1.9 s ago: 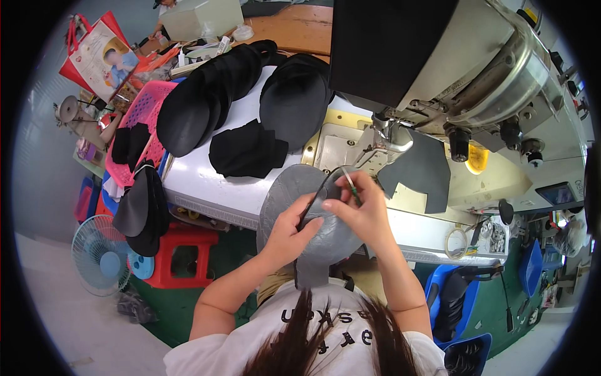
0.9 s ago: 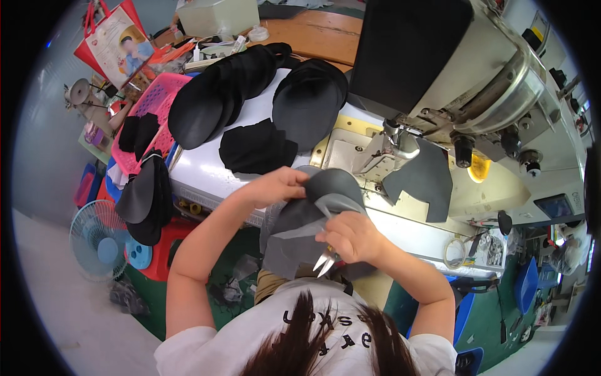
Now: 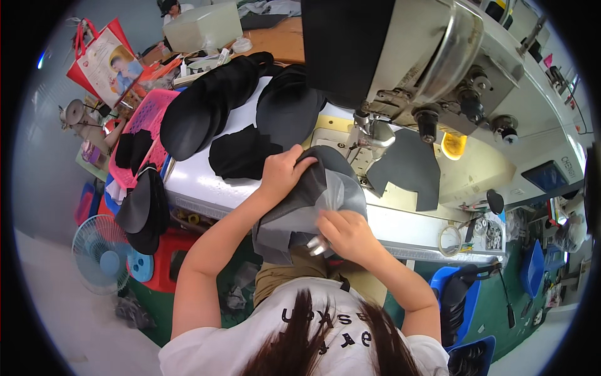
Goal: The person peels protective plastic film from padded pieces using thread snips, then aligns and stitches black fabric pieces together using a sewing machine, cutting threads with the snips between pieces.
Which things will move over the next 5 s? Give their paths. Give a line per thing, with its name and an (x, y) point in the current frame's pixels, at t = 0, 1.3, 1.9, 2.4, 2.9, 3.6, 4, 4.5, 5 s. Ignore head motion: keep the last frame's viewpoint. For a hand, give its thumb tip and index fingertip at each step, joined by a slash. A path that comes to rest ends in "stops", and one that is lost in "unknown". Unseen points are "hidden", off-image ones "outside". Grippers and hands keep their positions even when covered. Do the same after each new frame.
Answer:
thread snips: (318, 245) (431, 239) (463, 252) (484, 218) (467, 190) (379, 197) (332, 200) (352, 189) (320, 181)
dark padded piece: (310, 199) (372, 248) (423, 230) (431, 214) (420, 198) (398, 170) (409, 170) stops
clear plastic film: hidden hidden (300, 211) (300, 211) (300, 211) (313, 215) (305, 213) (300, 208) (306, 221)
left hand: (315, 160)/(297, 160) (364, 217)/(339, 202) (388, 259)/(389, 254) (366, 241)/(364, 215) (382, 222)/(384, 215) (305, 204)/(289, 169) (294, 198)/(277, 168) (291, 185)/(289, 171) (305, 188)/(309, 185)
right hand: (321, 234)/(325, 227) (404, 265)/(418, 215) (444, 241)/(452, 240) (463, 217)/(467, 217) (448, 191)/(457, 186) (432, 156)/(435, 148) (330, 202)/(337, 187) (341, 189)/(348, 185) (322, 188)/(328, 172)

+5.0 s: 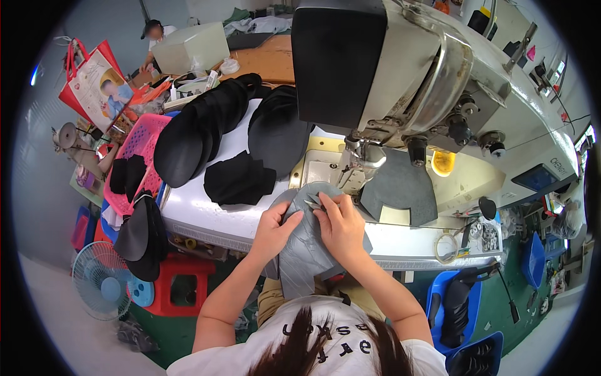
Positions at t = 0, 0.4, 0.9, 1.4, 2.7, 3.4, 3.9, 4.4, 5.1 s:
thread snips: (316, 204) (332, 198) (316, 233) (300, 256) hidden (372, 260) (401, 233) (394, 235) (396, 237)
dark padded piece: (310, 240) (324, 248) (324, 247) (312, 224) (290, 193) (328, 240) (341, 249) (336, 257) (341, 259)
clear plastic film: (305, 246) (319, 258) (317, 257) (303, 243) (425, 325) hidden hidden hidden hidden
left hand: (301, 212)/(305, 208) (317, 222)/(316, 215) (308, 223)/(313, 212) (297, 212)/(302, 210) (253, 159)/(247, 158) (303, 206)/(293, 196) (311, 215)/(301, 207) (312, 221)/(301, 215) (323, 231)/(307, 225)
right hand: (318, 211)/(323, 195) (306, 203)/(326, 180) (308, 222)/(316, 217) (301, 244)/(302, 237) (448, 316)/(448, 317) (360, 246)/(357, 237) (373, 224)/(384, 228) (365, 233)/(377, 231) (364, 231)/(384, 228)

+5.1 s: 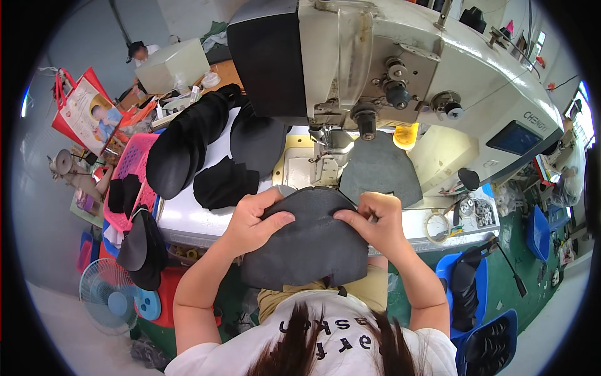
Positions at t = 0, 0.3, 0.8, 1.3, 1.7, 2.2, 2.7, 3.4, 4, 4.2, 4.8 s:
thread snips: (373, 218) (387, 216) (424, 175) (396, 153) (333, 210) (311, 204) (336, 205) (311, 252) (311, 275) (328, 268) (383, 244)
dark padded piece: (305, 237) (325, 233) (389, 200) (372, 175) (379, 172) stops
dark padded piece: (285, 252) (285, 252) (285, 252) (290, 223) (286, 219) (285, 223) (299, 227) (293, 223) (293, 204) (284, 202) (280, 199)
clear plastic film: (287, 245) (287, 245) (287, 245) (293, 231) (295, 231) (300, 247) (314, 252) (296, 250) (284, 241) (311, 261) (400, 314)
left hand: (295, 217)/(282, 214) (302, 209)/(302, 205) (358, 222)/(358, 222) (285, 227)/(268, 193) (285, 217)/(281, 206) (295, 222)/(298, 211) (308, 231)/(308, 210) (294, 210)/(303, 210) (276, 177)/(265, 177) (269, 173)/(257, 174) (265, 185)/(254, 177)
right hand: (340, 215)/(359, 211) (357, 221)/(357, 213) (413, 174)/(427, 180) (398, 156)/(403, 152) (323, 214)/(330, 202) (311, 213)/(318, 199) (312, 216)/(325, 207) (302, 242)/(306, 233) (303, 260)/(302, 253) (350, 281)/(354, 281) (462, 285)/(464, 281)

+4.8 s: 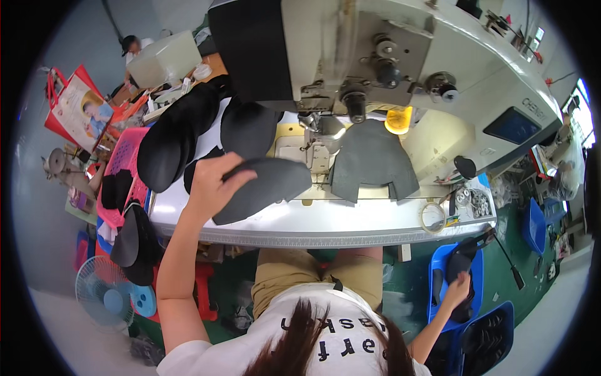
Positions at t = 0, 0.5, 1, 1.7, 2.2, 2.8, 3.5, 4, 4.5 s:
thread snips: (376, 234) (424, 208) hidden hidden hidden (405, 219) (326, 278) hidden hidden
dark padded piece: (263, 185) (373, 220) (368, 166) (367, 165) (372, 165) (360, 205) (319, 230) (345, 260) (347, 256)
stack of dark padded pieces: (373, 165) (373, 165) (373, 165) (368, 167) (374, 170) (365, 194) (320, 237) (344, 262) (346, 259)
left hand: (254, 174)/(242, 166) (354, 209)/(353, 197) (324, 197)/(321, 181) (370, 188)/(381, 197) (360, 181)/(376, 191) (323, 201)/(362, 186) (340, 223)/(361, 234) (358, 265)/(365, 286) (364, 254)/(368, 289)
right hand: (458, 277)/(460, 272) (399, 207)/(405, 200) (384, 136)/(397, 130) (379, 126)/(388, 127) (375, 132)/(387, 129) (382, 226)/(397, 190) (315, 280)/(309, 231) (357, 196)/(353, 194) (359, 257)/(356, 228)

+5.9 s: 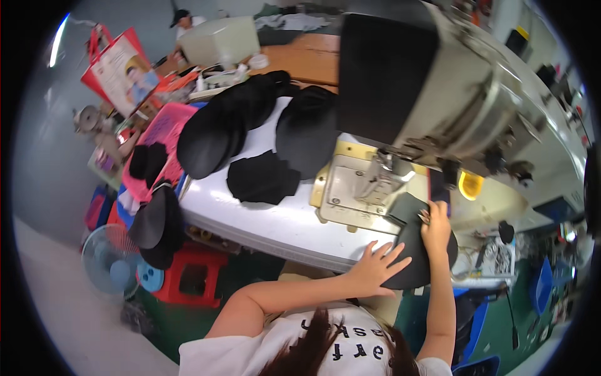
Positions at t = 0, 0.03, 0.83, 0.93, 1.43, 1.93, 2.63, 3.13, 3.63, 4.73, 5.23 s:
thread snips: (424, 217) (426, 217) (419, 219) (417, 220) (412, 221) (418, 226) (411, 249) (404, 267) hidden hidden hidden
dark padded piece: (418, 246) (418, 243) (414, 251) (413, 253) (408, 256) (409, 254) (433, 242) (432, 247) (471, 297) (397, 213) (400, 206)
stack of dark padded pieces: (420, 248) (418, 245) (417, 245) (424, 246) (429, 238) stops
small black fabric piece: hidden hidden hidden (258, 168) (243, 165) (339, 232) (399, 247) (397, 226) (399, 230) (355, 196) (357, 195)
left hand: (390, 284)/(405, 254) (389, 282)/(401, 251) (252, 173)/(255, 155) (250, 171)/(250, 155) (237, 158)/(228, 155) (339, 225)/(342, 219) (417, 239)/(414, 235) (417, 214)/(412, 213) (412, 222)/(409, 218) (376, 177)/(377, 167) (376, 172)/(378, 164)
right hand: (426, 215)/(429, 202) (428, 215)/(430, 202) (427, 220)/(431, 204) (426, 219)/(429, 204) (423, 220)/(428, 205) (419, 224)/(424, 219) (406, 251)/(409, 240) (408, 265)/(414, 250) (504, 306)/(505, 304) (437, 188)/(428, 186) (425, 189)/(428, 195)

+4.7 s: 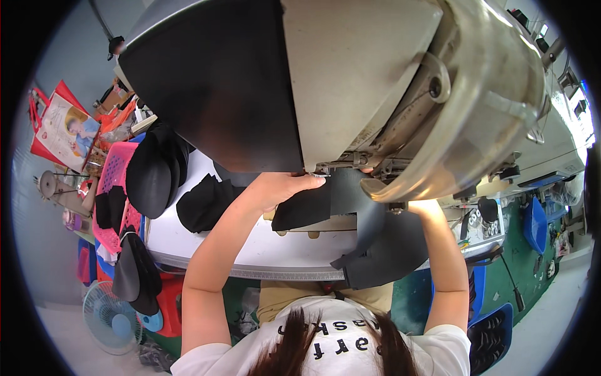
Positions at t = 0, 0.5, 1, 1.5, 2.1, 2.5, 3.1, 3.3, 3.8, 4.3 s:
thread snips: hidden hidden hidden hidden (357, 229) (355, 218) (348, 249) (351, 234) (346, 203) (357, 225)
dark padded piece: (362, 202) (360, 200) (359, 197) (360, 195) (344, 190) (342, 181) (360, 201) (373, 191) (348, 187) (348, 196)
small black fabric piece: (303, 207) (305, 205) (306, 204) (305, 201) (312, 193) (323, 186) (301, 182) (299, 181) (317, 200) (316, 196)
left hand: (320, 181)/(322, 166) (320, 176)/(323, 163) (318, 175)/(320, 163) (322, 173)/(323, 160) (314, 203)/(317, 200) (316, 194)/(318, 187) (292, 184)/(304, 171) (282, 194)/(299, 181) (303, 202)/(297, 194) (321, 176)/(317, 159)
right hand: (401, 166)/(391, 166) (385, 175)/(390, 179) (403, 166)/(397, 166) (433, 163)/(398, 151) (359, 211)/(351, 193) (362, 199)/(350, 182) (351, 236)/(335, 213) (354, 230)/(346, 212) (341, 196)/(337, 176) (367, 208)/(353, 186)

